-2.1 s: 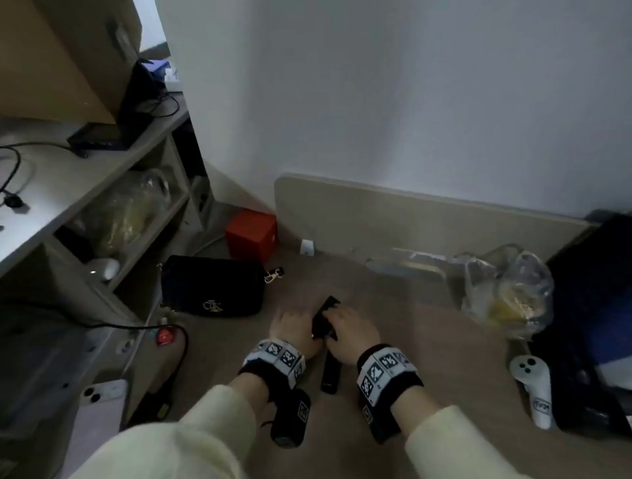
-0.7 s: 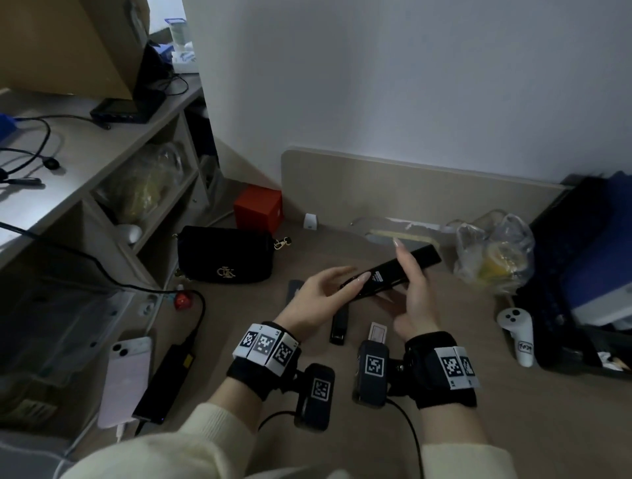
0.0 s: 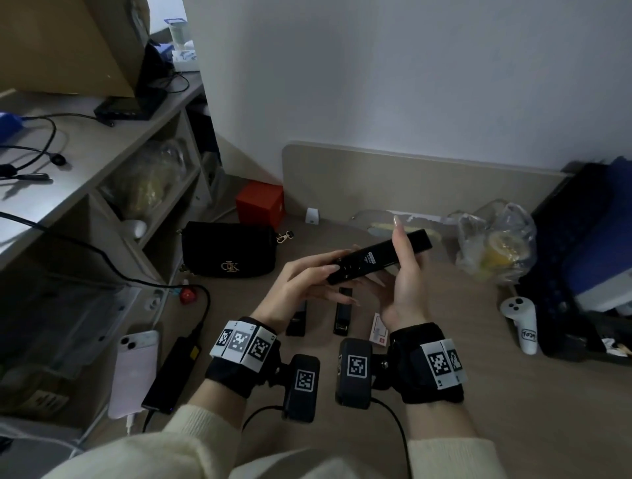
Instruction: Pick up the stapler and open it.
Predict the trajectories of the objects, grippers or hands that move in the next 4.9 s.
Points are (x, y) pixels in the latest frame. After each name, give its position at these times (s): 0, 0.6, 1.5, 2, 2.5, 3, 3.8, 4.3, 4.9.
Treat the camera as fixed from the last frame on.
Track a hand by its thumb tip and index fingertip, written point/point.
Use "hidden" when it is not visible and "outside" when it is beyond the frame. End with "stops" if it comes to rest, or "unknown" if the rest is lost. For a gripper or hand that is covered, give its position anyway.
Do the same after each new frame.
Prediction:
large black stapler: (379, 257) (377, 254) (376, 244) (379, 237) (379, 232) (380, 234) stops
left hand: (331, 267)/(349, 251) (329, 269)/(342, 248) (331, 263)/(342, 239) (334, 254)/(346, 234) (333, 246)/(348, 231) (335, 246)/(349, 231) (335, 248)/(347, 234) (339, 250)/(351, 232) (341, 249)/(352, 233)
right hand: (392, 223)/(388, 228) (379, 227)/(392, 222) (375, 213)/(383, 215) (382, 205)/(383, 211) (385, 198)/(383, 209) (386, 201)/(384, 210) stops

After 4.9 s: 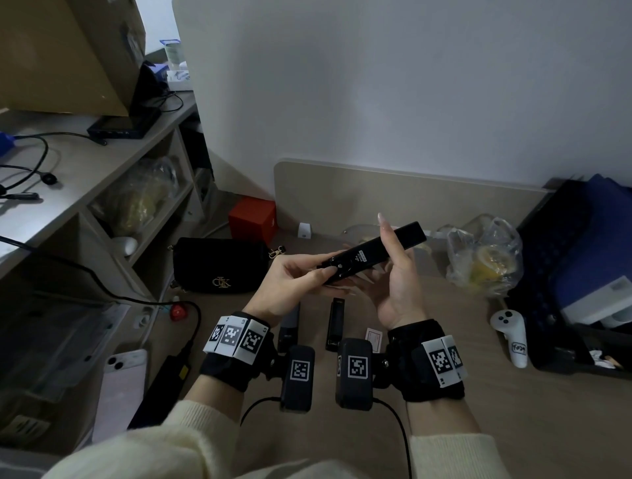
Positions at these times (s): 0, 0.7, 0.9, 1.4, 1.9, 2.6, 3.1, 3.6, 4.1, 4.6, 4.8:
large black stapler: (372, 253) (373, 250) (373, 251) (371, 250) (368, 247) (366, 243) (361, 250) (344, 244) (312, 238) (314, 243) (310, 243)
left hand: (331, 267)/(341, 251) (329, 266)/(340, 246) (329, 265)/(340, 245) (328, 266)/(337, 243) (325, 264)/(333, 245) (325, 263)/(333, 245) (343, 275)/(344, 244) (344, 267)/(335, 267) (299, 234)/(302, 264) (300, 235)/(304, 272) (294, 235)/(298, 269)
right hand: (376, 221)/(372, 232) (375, 217)/(369, 234) (374, 218)/(367, 236) (370, 217)/(369, 233) (369, 214)/(365, 232) (364, 211)/(363, 223) (362, 220)/(371, 227) (363, 217)/(354, 223) (361, 233)/(351, 240) (371, 230)/(358, 241) (400, 228)/(383, 241)

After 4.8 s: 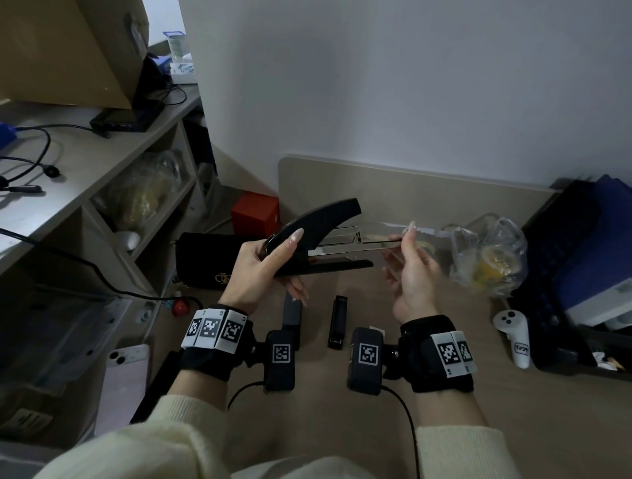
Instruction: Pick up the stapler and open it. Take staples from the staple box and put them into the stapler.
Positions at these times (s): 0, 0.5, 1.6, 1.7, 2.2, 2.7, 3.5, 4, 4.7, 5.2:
large black stapler: (316, 241) (312, 245) (320, 297) (320, 301) (317, 310) (325, 342) (329, 362) (325, 361) (318, 363) (318, 363)
red and white staple box: (377, 332) (377, 332) (377, 332) (377, 332) (377, 332) (377, 332) (380, 335) (379, 331) (394, 348) (385, 327)
left hand: (301, 232)/(304, 267) (296, 244)/(295, 274) (326, 312)/(330, 282) (333, 315)/(336, 289) (320, 323)/(314, 312) (326, 355)/(322, 338) (325, 371)/(321, 360) (345, 358)/(338, 342) (335, 336)/(337, 333) (349, 334)/(350, 327)
right hand: (407, 227)/(390, 239) (404, 226)/(380, 245) (373, 256)/(367, 281) (371, 262)/(366, 286) (361, 286)/(357, 303) (378, 303)/(377, 305) (380, 336)/(381, 330) (365, 334)/(392, 330) (383, 352)/(399, 350) (378, 317)/(384, 314)

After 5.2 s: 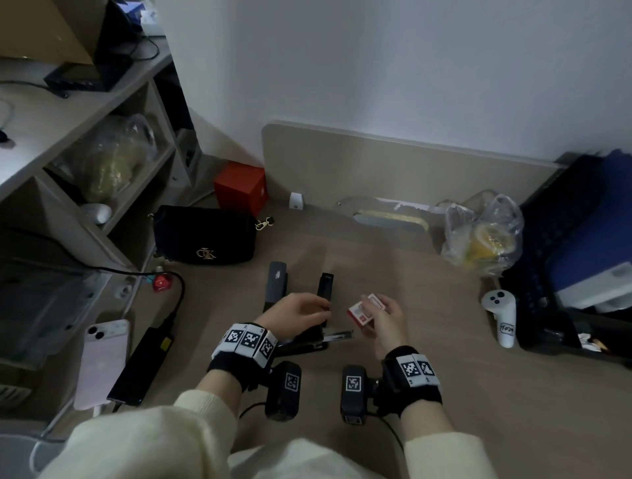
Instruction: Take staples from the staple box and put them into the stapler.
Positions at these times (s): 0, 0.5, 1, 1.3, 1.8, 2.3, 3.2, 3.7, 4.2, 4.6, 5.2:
red and white staple box: (365, 310) (345, 302) (334, 296) (327, 300) (310, 308) (304, 302) (301, 307) (303, 305) (303, 304) (305, 306) (301, 309)
short strip of staples: hidden hidden hidden hidden hidden hidden hidden hidden (325, 294) (345, 289) (341, 327)
left hand: (329, 315)/(331, 307) (323, 313)/(332, 299) (317, 302)/(328, 290) (308, 301)/(320, 293) (320, 304)/(323, 311) (315, 296)/(314, 306) (314, 300)/(312, 311) (315, 297)/(313, 308) (315, 297)/(313, 306) (313, 299)/(313, 308) (306, 304)/(305, 313)
right hand: (361, 298)/(369, 294) (338, 291)/(347, 284) (341, 276)/(341, 278) (358, 275)/(342, 288) (357, 275)/(337, 287) (339, 290)/(337, 288) (324, 299)/(330, 303) (332, 291)/(333, 291) (329, 289)/(331, 286) (352, 279)/(354, 278) (345, 322)/(351, 320)

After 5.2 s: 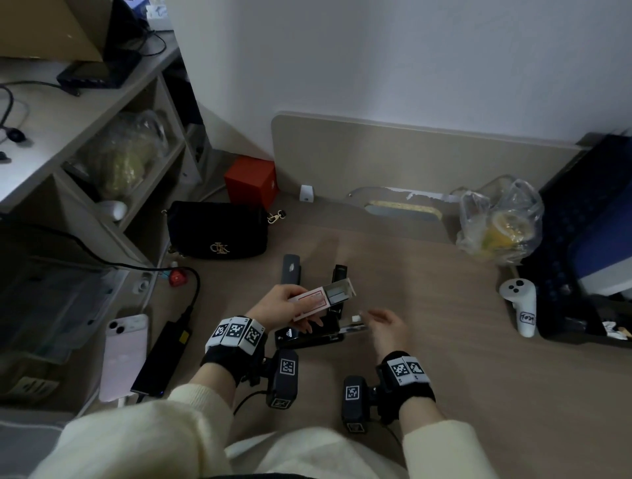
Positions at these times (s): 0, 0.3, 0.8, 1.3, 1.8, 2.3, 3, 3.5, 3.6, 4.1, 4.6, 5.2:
short strip of staples: (357, 318) (351, 326) (348, 327) (348, 327) (350, 324) (348, 329) hidden hidden hidden hidden hidden hidden
right hand: (361, 313)/(367, 311) (355, 321)/(359, 321) (351, 322)/(355, 321) (351, 323)/(353, 321) (353, 317)/(355, 318) (354, 322)/(354, 322) (348, 287)/(345, 296) (331, 301)/(331, 297) (332, 301)/(331, 297) (341, 294)/(341, 291) (342, 290)/(342, 291) (338, 295)/(340, 297)

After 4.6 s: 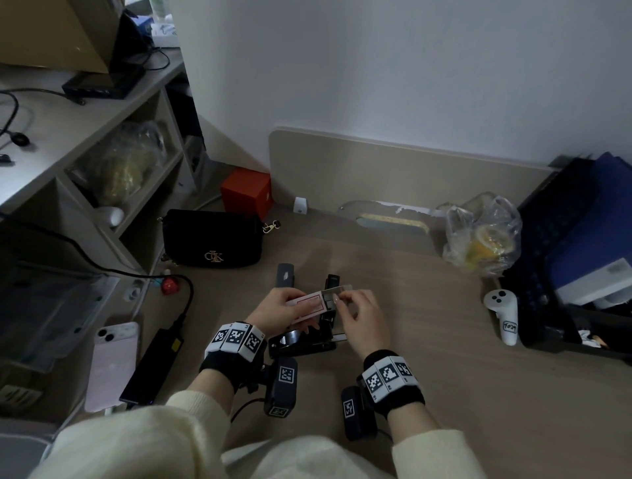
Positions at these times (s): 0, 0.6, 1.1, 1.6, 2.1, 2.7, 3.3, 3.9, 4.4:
red and white staple box: (311, 305) (310, 310) (310, 311) (317, 317) (319, 316) (316, 314) (312, 309) stops
short strip of staples: hidden hidden hidden hidden hidden (356, 303) (364, 324) (354, 334) (353, 335)
left hand: (321, 299)/(319, 305) (321, 304)/(317, 311) (320, 305)/(317, 312) (327, 308)/(324, 317) (327, 309)/(326, 318) (324, 307)/(322, 317) (317, 304)/(316, 311) stops
right hand: (336, 297)/(336, 298) (332, 302)/(334, 304) (329, 301)/(331, 298) (337, 300)/(342, 303) (349, 296)/(353, 297) (356, 302)/(363, 295) (365, 317)/(368, 316) (359, 330)/(366, 316) (355, 329)/(358, 319)

